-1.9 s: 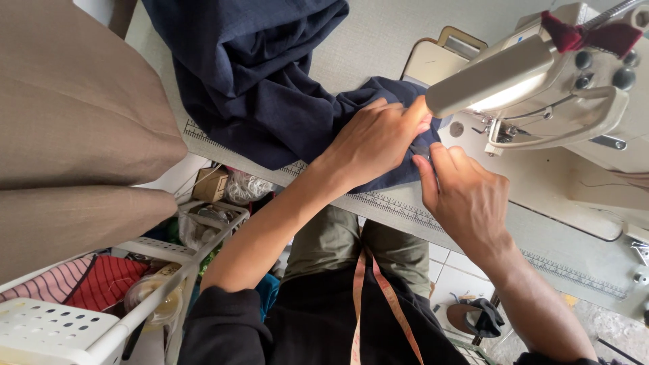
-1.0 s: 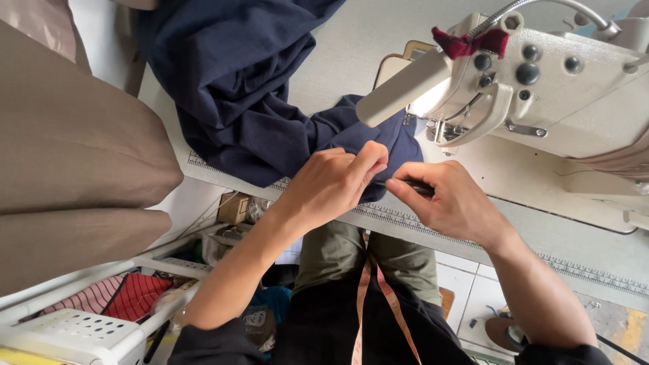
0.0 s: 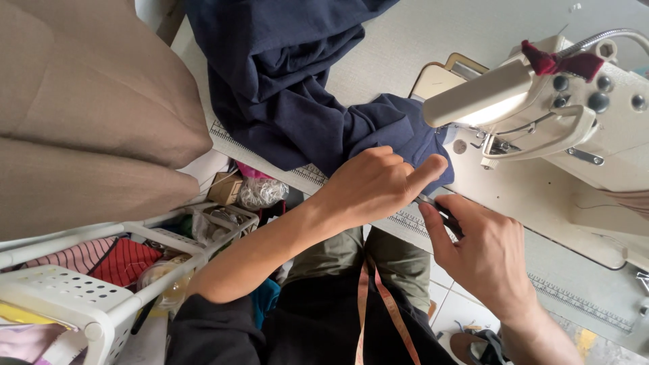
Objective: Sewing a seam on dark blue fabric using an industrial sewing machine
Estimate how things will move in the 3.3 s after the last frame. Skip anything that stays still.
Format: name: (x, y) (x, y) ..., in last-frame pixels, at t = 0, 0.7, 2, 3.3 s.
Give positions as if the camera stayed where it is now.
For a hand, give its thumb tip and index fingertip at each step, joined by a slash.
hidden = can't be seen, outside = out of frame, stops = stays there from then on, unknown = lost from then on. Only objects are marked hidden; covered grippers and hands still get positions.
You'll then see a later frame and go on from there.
dark blue fabric: (284, 86) (298, 99) (332, 78) (325, 87)
black thread snips: (442, 213) (514, 200) (538, 190) (538, 190)
left hand: (398, 177)/(431, 169) (330, 221)/(339, 219) (298, 136)/(310, 136) (405, 267)/(394, 276)
right hand: (426, 210)/(437, 216) (505, 194)/(506, 201) (402, 261)/(404, 263) (439, 190)/(421, 181)

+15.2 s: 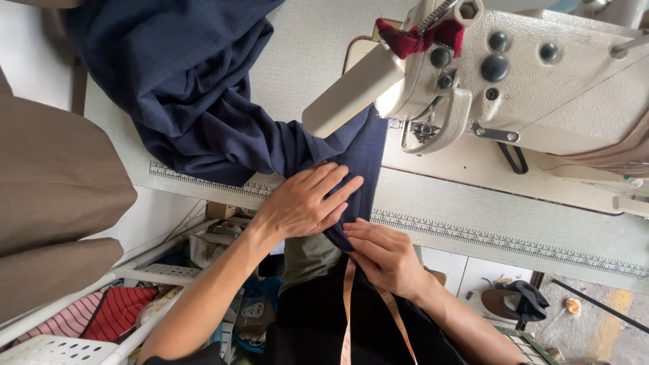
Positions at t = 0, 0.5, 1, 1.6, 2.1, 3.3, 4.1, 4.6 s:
dark blue fabric: (223, 106) (223, 104) (214, 102) (217, 90) (219, 92) (215, 97) (225, 102) (232, 115)
left hand: (344, 203)/(362, 178) (340, 205)/(346, 177) (340, 178)/(350, 152) (345, 138)/(345, 108) (362, 154)/(381, 131) (361, 154)/(376, 128) (361, 154)/(378, 130) (363, 150)/(382, 124)
right hand: (346, 247)/(345, 243) (344, 247)/(341, 242) (347, 223)/(343, 217) (353, 188)/(348, 181) (354, 190)/(350, 186) (581, 217)/(648, 208) (575, 224)/(633, 215) unknown

